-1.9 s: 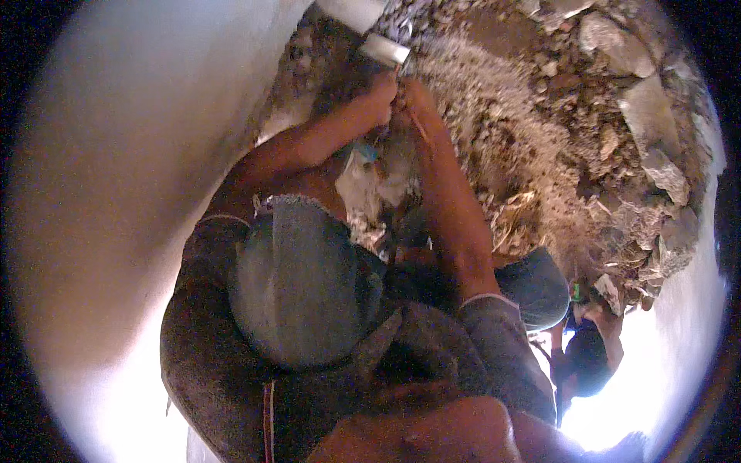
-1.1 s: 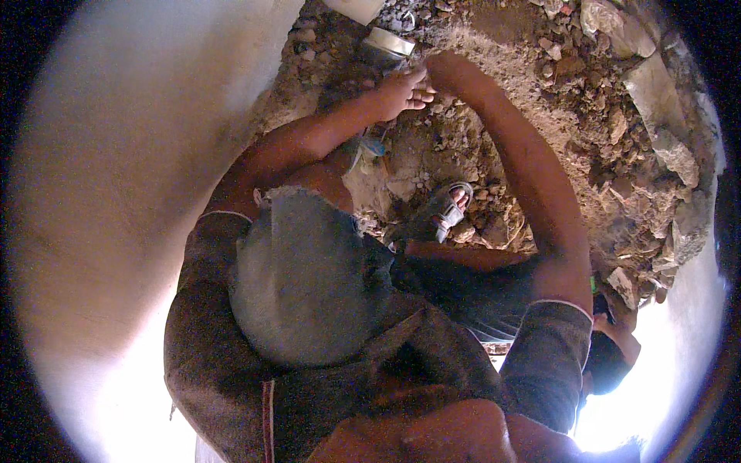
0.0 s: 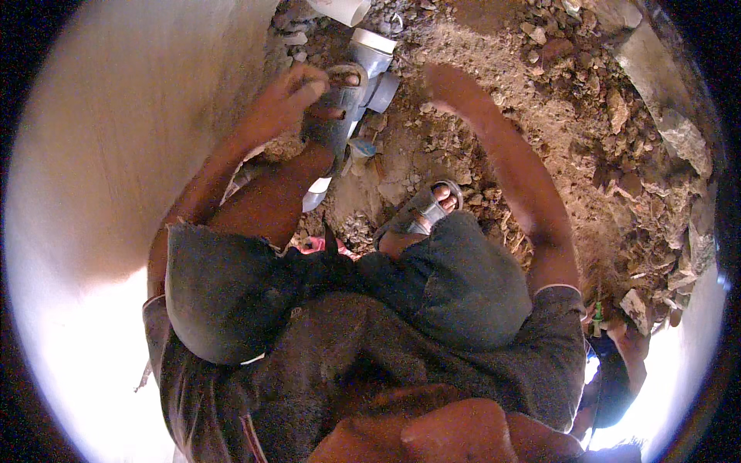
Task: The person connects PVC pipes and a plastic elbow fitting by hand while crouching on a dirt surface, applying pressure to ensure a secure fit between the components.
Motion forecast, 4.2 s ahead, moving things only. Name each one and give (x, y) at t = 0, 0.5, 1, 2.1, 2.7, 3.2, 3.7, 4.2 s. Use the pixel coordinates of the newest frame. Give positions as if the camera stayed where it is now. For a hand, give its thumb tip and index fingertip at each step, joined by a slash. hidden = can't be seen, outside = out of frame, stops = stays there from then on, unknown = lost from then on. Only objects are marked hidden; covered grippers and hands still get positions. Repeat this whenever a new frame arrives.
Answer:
orange hacksaw blade: hidden (427, 75) (420, 75) hidden (432, 122) (429, 117) (423, 93) (415, 67)
left hand: (320, 88)/(321, 86) (402, 66)/(405, 71) (408, 65)/(416, 65) (408, 57)/(418, 59) (404, 64)/(412, 64) (406, 51)/(420, 53) (399, 64)/(412, 63) (396, 65)/(400, 66)
right hand: (436, 95)/(433, 83) (431, 83)/(421, 78) (428, 84)/(417, 67) (411, 69)/(412, 62) (406, 75)/(406, 73) (408, 66)/(409, 69) (396, 73)/(395, 71) (421, 81)/(413, 65)

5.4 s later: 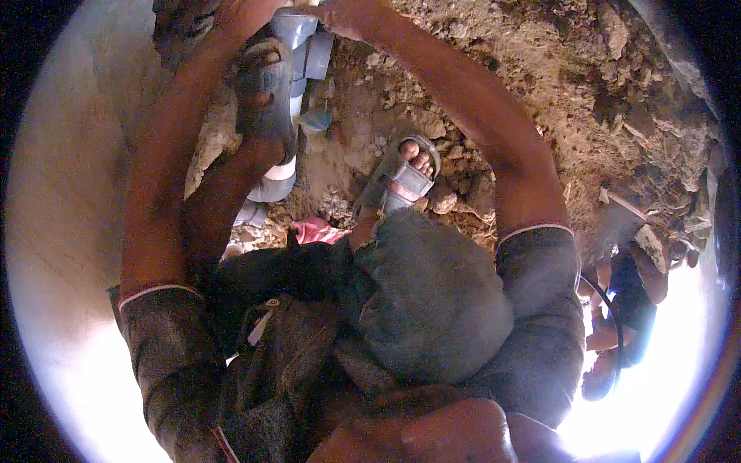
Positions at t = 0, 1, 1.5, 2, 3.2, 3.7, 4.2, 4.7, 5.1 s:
orange hacksaw blade: (303, 10) (286, 12) (290, 14) (296, 14) (364, 16) (299, 11) (306, 14) (300, 14) (288, 12)
right hand: (332, 16)/(297, 7) (333, 20)/(299, 22) (335, 20)/(294, 15) (331, 20)/(293, 14) (319, 15)/(317, 7) (311, 27)/(313, 24) (331, 25)/(328, 17) (330, 31)/(331, 27) (324, 30)/(325, 25)

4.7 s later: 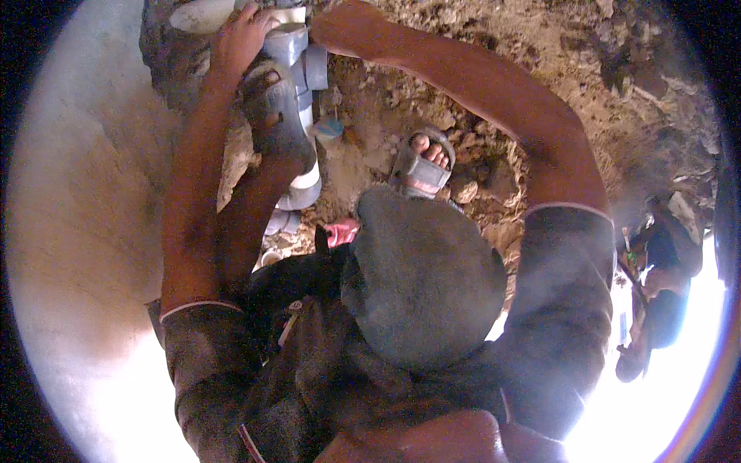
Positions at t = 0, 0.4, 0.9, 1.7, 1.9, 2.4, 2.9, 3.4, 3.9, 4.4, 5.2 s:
orange hacksaw blade: (296, 29) (285, 29) (302, 25) (300, 29) (304, 30) (317, 17) (335, 36) (332, 32) (323, 30) (313, 29) (304, 32)
left hand: (271, 25)/(266, 12) (269, 24)/(268, 10) (283, 22)/(276, 11) (270, 30)/(267, 16) (272, 29)/(268, 17) (291, 24)/(278, 9) (313, 31)/(325, 26) (315, 29)/(330, 24) (318, 28)/(315, 20) (292, 21)/(286, 17) outside/(314, 6)
right hand: (329, 40)/(329, 35) (323, 40)/(323, 34) (326, 39)/(324, 28) (331, 45)/(334, 37) (337, 38)/(339, 31) (345, 23)/(344, 12) (322, 33)/(321, 30) (318, 24)/(321, 30) (323, 36)/(319, 24) (319, 27)/(326, 28) (322, 22)/(322, 20)

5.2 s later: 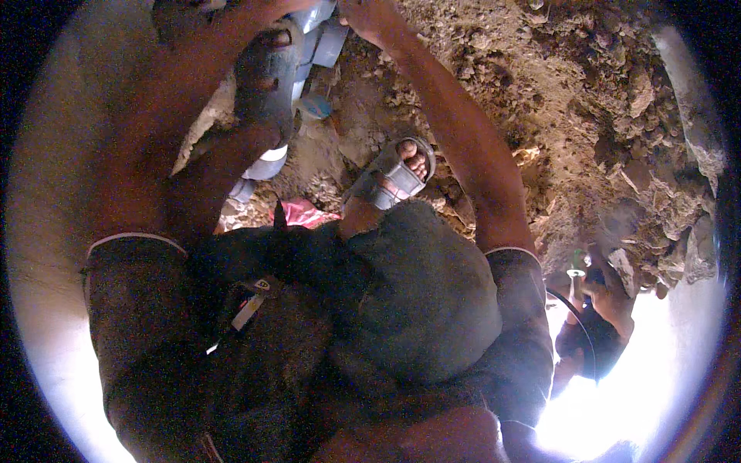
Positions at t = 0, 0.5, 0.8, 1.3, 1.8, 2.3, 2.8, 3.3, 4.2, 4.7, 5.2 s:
orange hacksaw blade: (317, 2) (310, 3) outside outside outside outside outside outside outside outside outside
right hand: outside outside outside (336, 3)/outside (345, 5)/(350, 0) (335, 3)/outside (330, 3)/outside (337, 11)/(343, 4) (345, 13)/outside (346, 15)/(343, 2) (328, 13)/(335, 18)

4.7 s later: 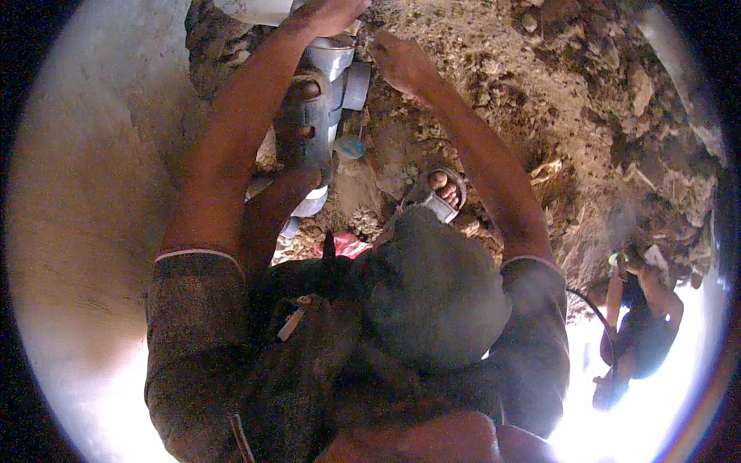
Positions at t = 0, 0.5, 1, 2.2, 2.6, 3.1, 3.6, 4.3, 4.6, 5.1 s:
orange hacksaw blade: (360, 41) (336, 39) (332, 36) (349, 41) (358, 45) (358, 45) (349, 41) (363, 44) stops
right hand: (371, 56)/(366, 43) (354, 55)/(361, 59) (364, 55)/(366, 53) (366, 60)/(371, 61) (373, 59)/(380, 56) stops

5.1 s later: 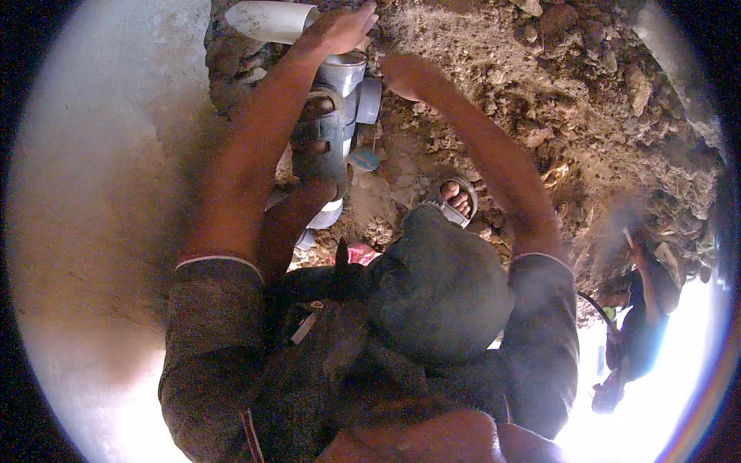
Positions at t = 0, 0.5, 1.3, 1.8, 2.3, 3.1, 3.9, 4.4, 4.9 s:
orange hacksaw blade: (370, 63) (362, 54) (372, 54) (375, 61) (359, 56) (361, 54) (377, 61) (368, 58) (355, 55)

